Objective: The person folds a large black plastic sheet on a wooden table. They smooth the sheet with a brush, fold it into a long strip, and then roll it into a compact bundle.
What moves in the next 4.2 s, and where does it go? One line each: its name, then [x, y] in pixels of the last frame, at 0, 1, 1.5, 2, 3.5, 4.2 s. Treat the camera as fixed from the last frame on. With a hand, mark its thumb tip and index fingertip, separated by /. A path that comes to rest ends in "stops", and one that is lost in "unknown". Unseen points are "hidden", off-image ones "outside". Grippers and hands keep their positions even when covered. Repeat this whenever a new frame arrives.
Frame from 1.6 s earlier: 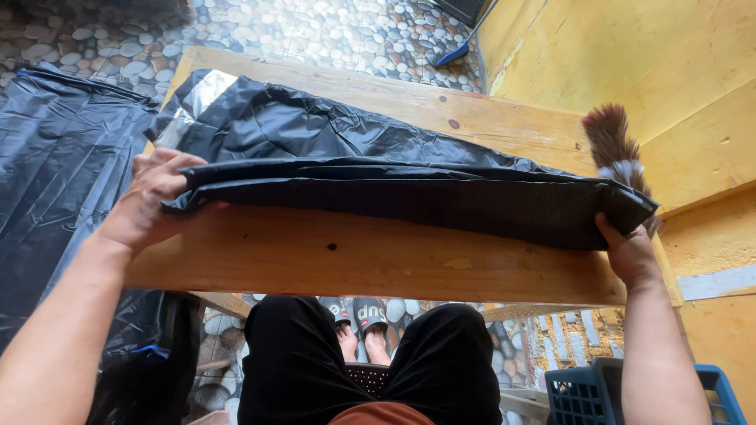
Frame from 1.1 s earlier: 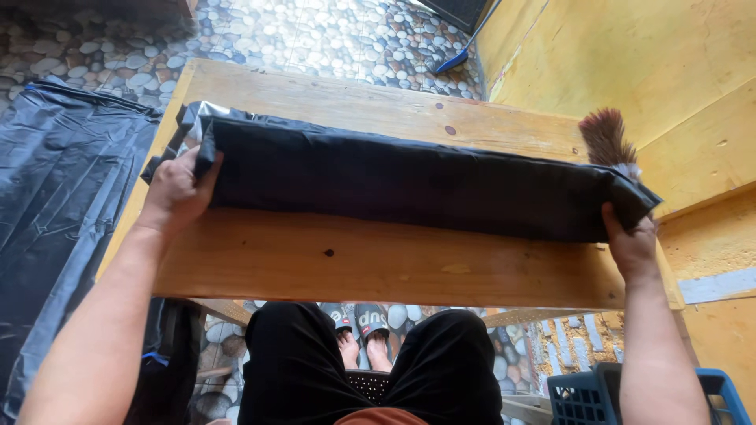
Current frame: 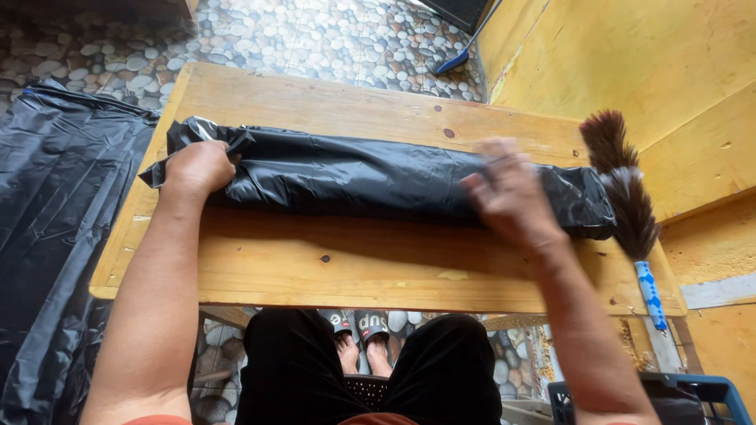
left hand: [233, 163]/[228, 151] [358, 148]/[339, 128] [348, 148]/[330, 135] [330, 142]/[312, 133] [322, 145]/[307, 150] [383, 150]/[376, 131]
right hand: [469, 178]/[475, 151] [388, 188]/[395, 160] [456, 160]/[474, 149] [474, 153]/[498, 154] [408, 195]/[419, 155] [383, 202]/[393, 168]

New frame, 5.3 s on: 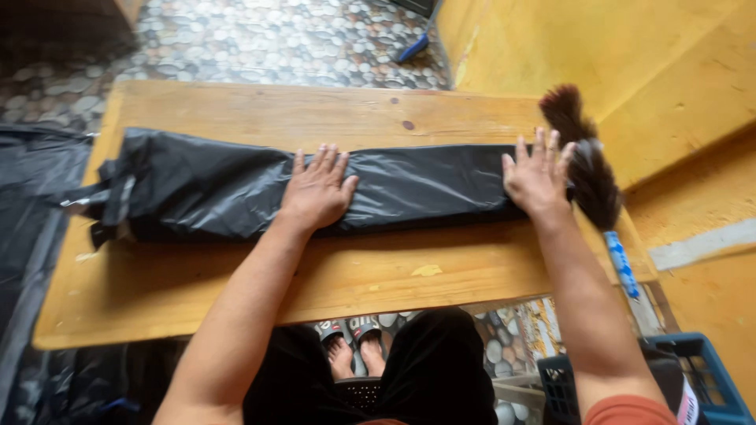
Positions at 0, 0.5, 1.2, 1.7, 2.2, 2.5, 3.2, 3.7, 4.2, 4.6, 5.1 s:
folded black plastic sheet: [352, 189] [350, 192] [355, 196] [359, 188] [355, 188] [356, 190] [376, 193] [391, 191] stops
left hand: [358, 177]/[347, 155] [319, 172]/[300, 151] [234, 178]/[206, 152] [180, 163]/[173, 148] [73, 166]/[18, 160] [121, 212]/[91, 239] [169, 215]/[119, 179] [189, 215]/[199, 186] [189, 222]/[194, 182] [199, 202]/[163, 218] [218, 204]/[177, 191]
right hand: [503, 156]/[521, 138] [354, 193]/[354, 164] [271, 192]/[269, 155] [214, 212]/[211, 182] [214, 211]/[209, 180] [192, 219]/[169, 188] [194, 224]/[188, 201] [211, 198]/[219, 190] [226, 208]/[203, 188] [227, 212]/[206, 188] [219, 210]/[208, 192]

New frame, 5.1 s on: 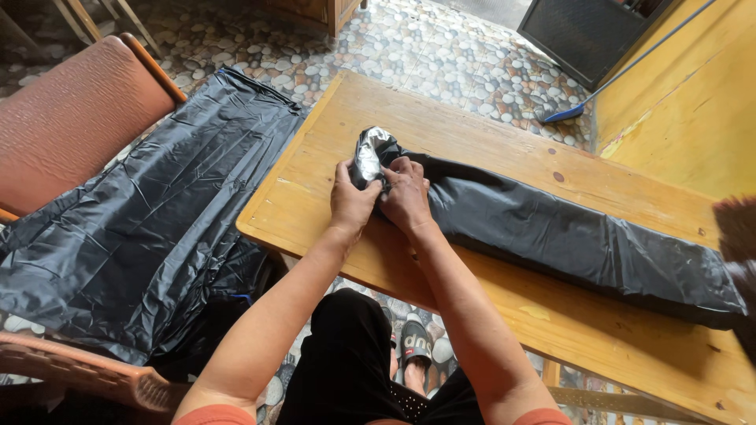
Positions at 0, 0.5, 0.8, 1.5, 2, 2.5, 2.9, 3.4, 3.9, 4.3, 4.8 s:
folded black plastic sheet: [534, 230] [556, 238] [559, 237] [556, 237] [560, 241] [574, 248] [576, 248] [576, 249] [579, 250] [574, 246] [573, 246]
left hand: [382, 181]/[357, 160] [402, 189]/[409, 169] [407, 197]/[416, 185] [416, 197]/[412, 182] [424, 208]/[390, 186] [434, 230]/[445, 195] [446, 229]/[461, 213] [478, 239]/[461, 210] [466, 218]/[467, 186] [464, 226]/[459, 193] [461, 229]/[441, 183]
right hand: [377, 186]/[374, 170] [404, 135]/[398, 150] [420, 148]/[420, 154] [416, 167]/[417, 160] [422, 152]/[424, 166] [448, 166]/[452, 160] [461, 165]/[460, 146] [455, 181]/[459, 166] [462, 191]/[461, 170] [522, 161]/[513, 147] [419, 172]/[463, 171]

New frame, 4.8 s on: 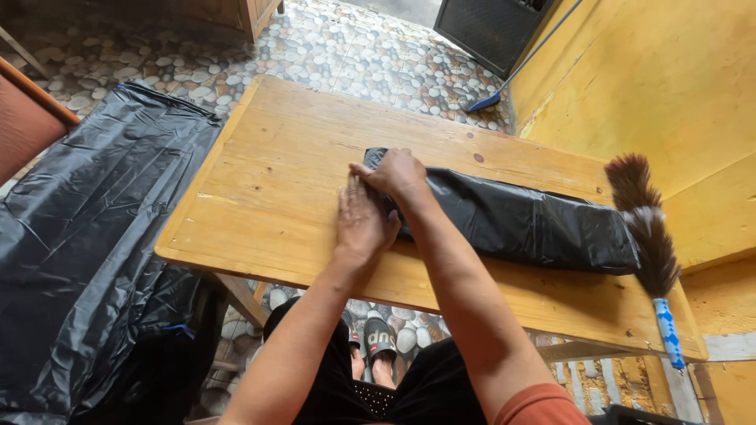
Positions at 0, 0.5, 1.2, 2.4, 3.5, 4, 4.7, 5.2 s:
left hand: [396, 218]/[371, 177] [392, 215]/[354, 201] [388, 204]/[376, 185] [410, 209]/[417, 199] [462, 199]/[428, 168] [465, 209]/[462, 189] [468, 209]/[460, 191] [460, 214]/[484, 204]
right hand: [348, 167]/[392, 162] [354, 166]/[393, 147] [360, 159]/[400, 176] [417, 180]/[413, 165] [497, 195]/[520, 198] [509, 195]/[525, 213] [546, 202]/[563, 215] [546, 200]/[558, 217]

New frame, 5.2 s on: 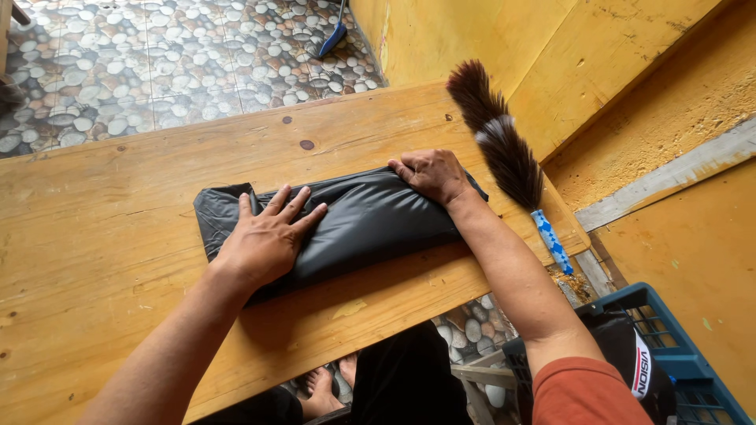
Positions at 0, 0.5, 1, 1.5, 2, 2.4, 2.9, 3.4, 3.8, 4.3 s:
folded black plastic sheet: [343, 222] [349, 221] [345, 220] [353, 214] [348, 215] [325, 222] stops
left hand: [297, 236]/[322, 206] [299, 238]/[323, 211] [302, 236]/[325, 209] [302, 233]/[325, 207] [301, 233]/[324, 207] [300, 234]/[324, 208] [300, 234]/[325, 208] [299, 234]/[325, 207] [302, 234]/[326, 208] [317, 234]/[324, 208]
right hand: [389, 162]/[412, 172] [434, 134]/[447, 149] [446, 193]/[466, 193] [495, 198]/[477, 193] [444, 196]/[455, 193] [431, 199]/[435, 185] [392, 213]/[415, 196] [409, 207]/[397, 166] [373, 211]/[396, 184] [381, 190]/[394, 183]

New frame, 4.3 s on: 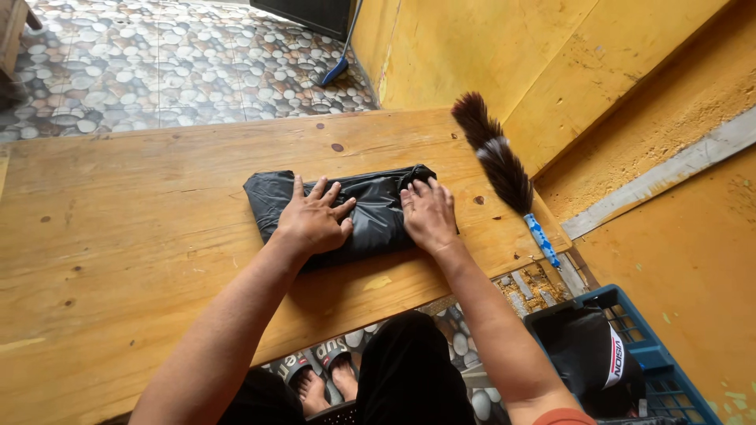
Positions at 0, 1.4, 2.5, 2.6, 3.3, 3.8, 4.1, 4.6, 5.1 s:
left hand: [352, 221]/[355, 202] [353, 226]/[356, 203] [355, 226]/[357, 203] [355, 226]/[357, 202] [352, 225]/[356, 202] [354, 226]/[357, 204] [354, 226]/[358, 203] [353, 226]/[357, 204] [362, 229]/[392, 205]
right hand: [401, 192]/[409, 189] [404, 182]/[411, 182] [413, 189]/[430, 184] [426, 185]/[425, 190] [415, 190]/[433, 194] [413, 188]/[427, 175] [414, 191]/[431, 181] [401, 175]/[405, 176] [401, 180]/[404, 179]

